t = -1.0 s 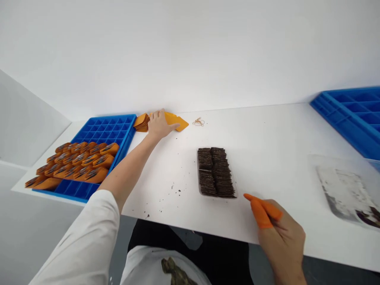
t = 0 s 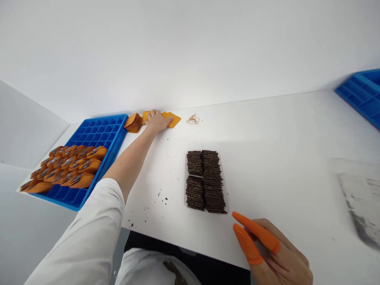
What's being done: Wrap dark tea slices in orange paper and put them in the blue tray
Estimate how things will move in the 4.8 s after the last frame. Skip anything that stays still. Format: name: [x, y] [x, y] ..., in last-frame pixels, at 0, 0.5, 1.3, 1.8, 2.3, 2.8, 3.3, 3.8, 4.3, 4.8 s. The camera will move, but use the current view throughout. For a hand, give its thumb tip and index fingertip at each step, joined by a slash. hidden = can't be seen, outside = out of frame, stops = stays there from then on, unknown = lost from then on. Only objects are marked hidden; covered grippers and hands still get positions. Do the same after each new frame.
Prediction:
stack of orange paper wrappers: [170, 120] [168, 120] [161, 130] [144, 182] stops
orange paper wrapper: hidden hidden hidden hidden hidden hidden hidden [135, 183] [111, 204] [117, 218]
left hand: [172, 118]/[161, 112] [171, 119]/[158, 112] [158, 127]/[155, 115] [137, 177]/[136, 166] [136, 193]/[144, 184] [133, 191]/[141, 182] [133, 190]/[140, 184] [131, 190]/[139, 187] [109, 207]/[109, 208] [110, 223]/[110, 225]
right hand: [236, 225]/[234, 221] [235, 224]/[232, 219] [234, 224]/[231, 216] [234, 216]/[234, 207] [237, 208]/[240, 202] [234, 197]/[239, 197] [233, 196]/[237, 194] [212, 192]/[211, 188] [203, 184]/[200, 180] [203, 178]/[201, 176]

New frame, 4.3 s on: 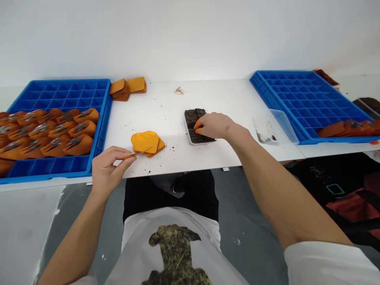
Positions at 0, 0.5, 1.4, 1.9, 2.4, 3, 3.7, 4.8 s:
orange paper wrapper: [134, 154] [141, 166] [143, 172] [143, 169] [148, 175] [152, 184] [154, 180] [156, 188]
dark tea slice: hidden hidden hidden [212, 121] [222, 122] [180, 194] [151, 196] hidden
left hand: [134, 156]/[132, 159] [136, 170]/[134, 174] [138, 174]/[139, 177] [140, 175]/[141, 176] [145, 177]/[142, 184] [152, 190]/[140, 197] [153, 191]/[141, 195] [147, 195]/[145, 194]
right hand: [199, 134]/[195, 132] [198, 129]/[196, 128] [203, 124]/[200, 125] [216, 122]/[224, 123] [221, 124]/[232, 125] [192, 191]/[192, 201] [163, 193]/[161, 199] [174, 183]/[166, 188]

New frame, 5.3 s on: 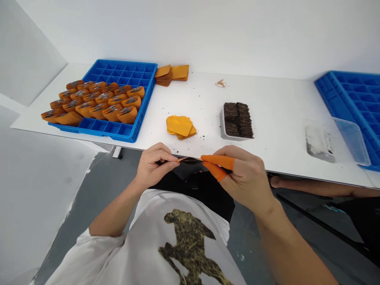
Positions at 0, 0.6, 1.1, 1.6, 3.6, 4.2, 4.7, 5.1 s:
orange paper wrapper: [190, 160] [170, 160] [67, 118] [70, 119] hidden hidden hidden hidden
dark tea slice: [190, 159] [170, 159] hidden hidden hidden hidden hidden hidden
dark tea slice: hidden hidden hidden hidden hidden hidden [256, 117] [266, 116]
left hand: [179, 161]/[177, 161] [168, 164]/[171, 162] [54, 118]/[60, 115] [57, 121]/[64, 120] [155, 152]/[161, 145] [170, 140]/[172, 139] [183, 135]/[182, 125] [182, 125]/[180, 129]
right hand: [210, 158]/[202, 161] [181, 158]/[179, 160] [191, 152]/[191, 148] [205, 149]/[203, 145] [245, 125]/[240, 125] [242, 121]/[236, 121] [260, 121]/[268, 124] [267, 120]/[275, 123]

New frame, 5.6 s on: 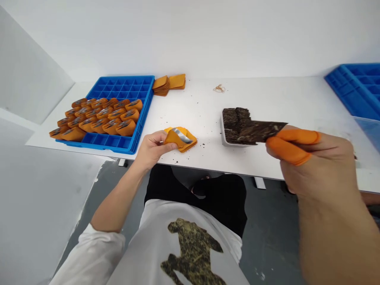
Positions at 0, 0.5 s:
orange paper wrapper: [178, 139] [173, 150]
dark tea slice: [262, 131] [190, 149]
left hand: [179, 145]/[170, 147] [178, 155]/[173, 156]
right hand: [259, 138]/[274, 139] [208, 152]/[201, 156]

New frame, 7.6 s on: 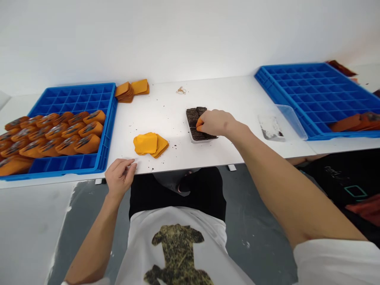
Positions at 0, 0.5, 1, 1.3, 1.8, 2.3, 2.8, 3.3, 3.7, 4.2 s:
orange paper wrapper: hidden hidden [149, 144] [147, 146] [147, 156] [148, 161] [150, 165] [158, 171] [139, 177] [17, 169]
dark tea slice: hidden [216, 118] [223, 118] [223, 126] [195, 152] [155, 162] [153, 161] [158, 170] hidden hidden
left hand: [135, 164]/[135, 162] [148, 154]/[146, 145] [146, 154]/[148, 148] [142, 142]/[146, 145] [147, 163]/[132, 168] [148, 167]/[138, 172] [150, 171]/[146, 172] [148, 174]/[147, 170] [127, 182]/[133, 178] outside/[6, 167]
right hand: [200, 130]/[197, 129] [223, 121]/[226, 123] [228, 125]/[232, 124] [224, 134]/[234, 132] [203, 158]/[205, 160] [174, 160]/[185, 177] [169, 164]/[163, 170] [176, 164]/[170, 170] [151, 174]/[152, 177] [144, 174]/[148, 172]

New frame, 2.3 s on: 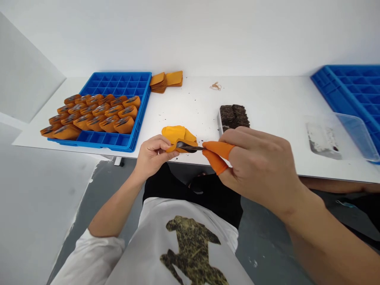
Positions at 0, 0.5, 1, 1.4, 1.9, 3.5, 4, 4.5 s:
orange paper wrapper: [181, 147] [184, 151] [193, 157] [172, 160] [69, 135] hidden hidden hidden
dark tea slice: [192, 148] [188, 147] [193, 156] hidden hidden hidden hidden hidden
left hand: [181, 153]/[169, 156] [184, 156]/[177, 157] [183, 158]/[182, 155] [162, 161]/[166, 159] [56, 135]/[62, 132] [86, 140]/[69, 125] [86, 141]/[67, 125] [150, 157]/[151, 149]
right hand: [215, 148]/[223, 168] [207, 152]/[198, 157] [213, 154]/[205, 159] [186, 158]/[185, 162] [179, 157]/[182, 157] unknown

